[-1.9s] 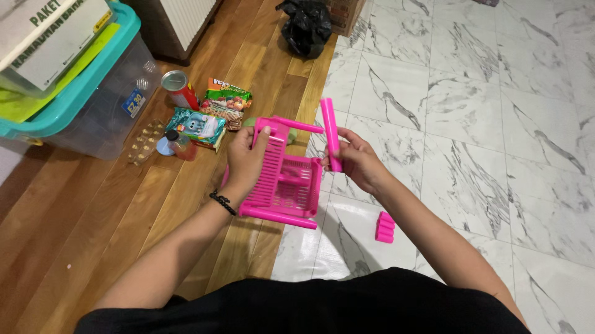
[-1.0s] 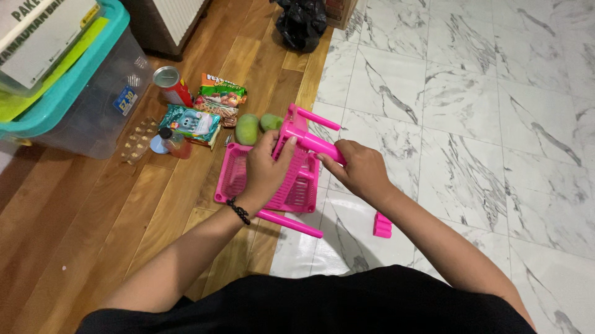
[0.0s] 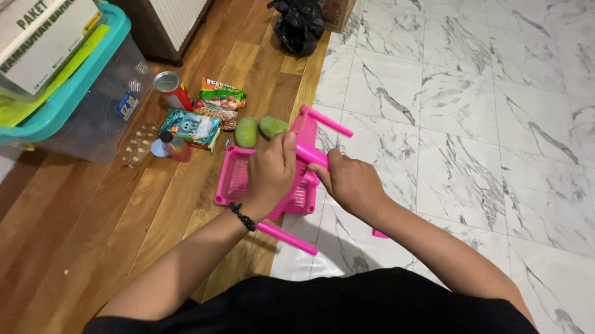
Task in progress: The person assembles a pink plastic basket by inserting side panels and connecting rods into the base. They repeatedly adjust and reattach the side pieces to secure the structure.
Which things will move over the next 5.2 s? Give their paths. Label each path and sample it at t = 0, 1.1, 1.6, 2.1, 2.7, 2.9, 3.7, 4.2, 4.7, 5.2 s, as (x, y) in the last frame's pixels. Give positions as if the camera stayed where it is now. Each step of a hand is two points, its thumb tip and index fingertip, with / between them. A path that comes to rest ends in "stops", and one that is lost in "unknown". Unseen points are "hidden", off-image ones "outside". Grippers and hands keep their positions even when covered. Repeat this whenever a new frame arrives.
pink slotted basket with legs: (290, 167) (283, 150) (299, 118) (304, 120) (305, 164) (306, 160) (300, 127) (292, 124) (256, 138) (229, 148)
pink plastic connecting rod: (321, 159) (331, 140) (323, 158) (324, 163) (343, 147) (354, 144) hidden hidden hidden (228, 90)
left hand: (292, 138)/(290, 141) (281, 116)/(293, 123) (291, 132)/(296, 127) (297, 135)/(303, 131) (261, 119)/(269, 123) (270, 132)/(265, 131) (233, 134)/(227, 134) (233, 135)/(227, 134) (283, 116)/(286, 119) (212, 122)/(210, 112)
right hand: (312, 167)/(336, 167) (324, 146)/(335, 142) (316, 164)/(334, 152) (313, 173)/(333, 162) (328, 156)/(338, 146) (340, 151)/(350, 144) (396, 112)/(379, 112) (356, 145)/(351, 143) (321, 148)/(322, 141) (270, 172)/(272, 147)

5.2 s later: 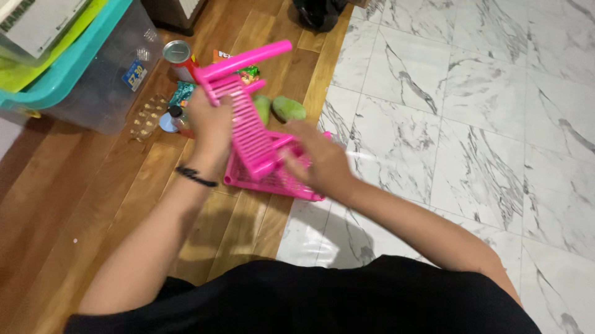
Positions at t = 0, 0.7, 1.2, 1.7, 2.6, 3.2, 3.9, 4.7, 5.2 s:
pink slotted basket with legs: (244, 125) (183, 144) (227, 158) (286, 158) (290, 156) (301, 170) (299, 176) (291, 179) (284, 173)
pink slotted basket with corner holes: (277, 171) (279, 162) (332, 163) (374, 161) (367, 157) (360, 154) (347, 160) (341, 164) (332, 137)
pink plastic connecting rod: (245, 60) (194, 84) (249, 102) (313, 112) (318, 99) (322, 114) (311, 120) (304, 124) (280, 115)
left hand: (226, 96)/(225, 84) (168, 114)/(168, 106) (222, 127)/(228, 119) (287, 125)/(289, 119) (321, 125)/(313, 93) (352, 119)/(343, 114) (341, 119)/(334, 115) (333, 120)/(336, 109) (309, 102)/(308, 89)
right hand: (288, 155)/(292, 129) (323, 161)/(328, 162) (371, 136)/(376, 134) (382, 132)/(396, 126) (371, 125)/(378, 110) (365, 125)/(370, 111) (353, 138)/(357, 122) (344, 141)/(345, 121) (351, 143)/(362, 136)

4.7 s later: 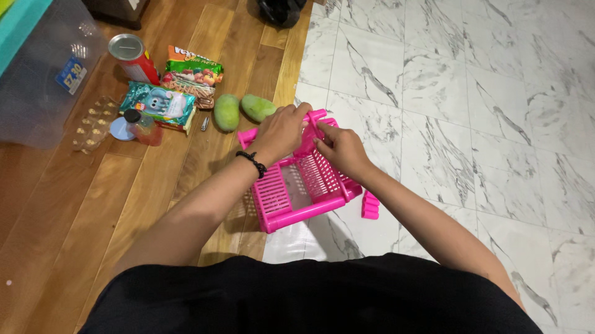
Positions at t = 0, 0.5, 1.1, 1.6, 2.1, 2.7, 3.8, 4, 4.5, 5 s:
pink slotted basket with legs: (268, 186) (259, 180) (257, 180) (242, 163) (236, 161) (230, 160) (232, 158) (237, 162) (247, 176) (249, 184)
pink slotted basket with corner holes: (322, 167) (309, 140) (299, 134) (297, 130) (292, 127) (286, 127) (303, 142) (312, 156) (314, 162) (314, 172)
pink plastic connecting rod: (276, 128) (250, 120) (240, 119) (235, 116) (229, 116) (221, 116) (245, 110) (254, 119) (271, 117) (277, 126)
left hand: (306, 123)/(307, 112) (279, 106)/(277, 92) (272, 113)/(263, 81) (312, 180)/(304, 168) (307, 172)/(297, 163) (303, 171)/(295, 160) (304, 192)/(292, 184) (306, 210)/(296, 198) (287, 126)/(276, 118) (297, 135)/(287, 125)
right hand: (318, 143)/(317, 123) (325, 144)/(334, 137) (326, 144)/(328, 136) (328, 138)/(325, 139) (323, 138)/(319, 139) (318, 140)/(315, 143) (336, 124)/(312, 118) (339, 127)/(326, 123) (315, 117)/(311, 109) (322, 128)/(317, 120)

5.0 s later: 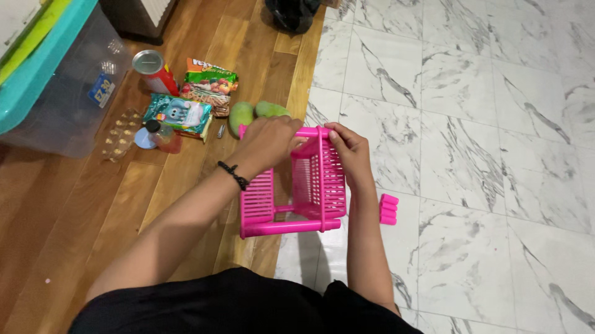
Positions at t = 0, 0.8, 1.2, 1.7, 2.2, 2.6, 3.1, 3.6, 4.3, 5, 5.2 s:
pink slotted basket with legs: (258, 190) (263, 142) (256, 156) (255, 164) (257, 168) (259, 174) (267, 141) (263, 137) (256, 125) stops
pink slotted basket with corner holes: (322, 178) (321, 148) (312, 164) (313, 166) (315, 166) (323, 165) (334, 139) (329, 142) (326, 128) stops
pink plastic connecting rod: (284, 133) (293, 184) (272, 215) (271, 218) (273, 221) (280, 233) (286, 208) (283, 209) (292, 187) stops
left hand: (304, 141)/(294, 131) (298, 193)/(300, 181) (283, 219)/(280, 209) (292, 164)/(288, 156) (279, 119)/(279, 98) (290, 112)/(283, 101) (303, 123)/(298, 105) (311, 138)/(299, 122) (317, 158)/(314, 144) stops
right hand: (330, 133)/(325, 125) (330, 185)/(322, 171) (325, 176)/(319, 173) (331, 151)/(335, 148) (308, 155)/(323, 144) (314, 159)/(338, 138) (320, 159)/(350, 140) (337, 140)/(344, 125) (345, 146)/(343, 141) (340, 147)/(336, 141) (344, 146)/(338, 144)

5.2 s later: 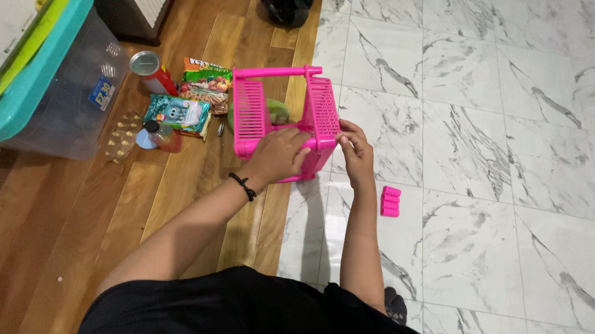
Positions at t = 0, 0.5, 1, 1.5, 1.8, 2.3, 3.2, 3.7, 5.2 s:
pink slotted basket with legs: (250, 118) (250, 118) (249, 119) (248, 115) (247, 112) (248, 115) (264, 128) (226, 162) (275, 195)
pink slotted basket with corner holes: (320, 119) (317, 117) (317, 122) (313, 117) (310, 113) (314, 122) (328, 150) (303, 184) (335, 178)
left hand: (308, 149)/(308, 137) (306, 149)/(306, 131) (311, 165)/(287, 152) (310, 162)/(289, 149) (309, 159)/(287, 151) (308, 162)/(290, 151) (314, 201)/(296, 185) (315, 144)/(299, 117) (318, 154)/(314, 122)
right hand: (340, 137)/(334, 136) (328, 140)/(329, 141) (408, 109)/(386, 101) (365, 127)/(325, 108) (366, 129)/(322, 111) (353, 119)/(349, 114) (340, 110)/(348, 91) (319, 152)/(318, 136) (350, 146)/(345, 130)

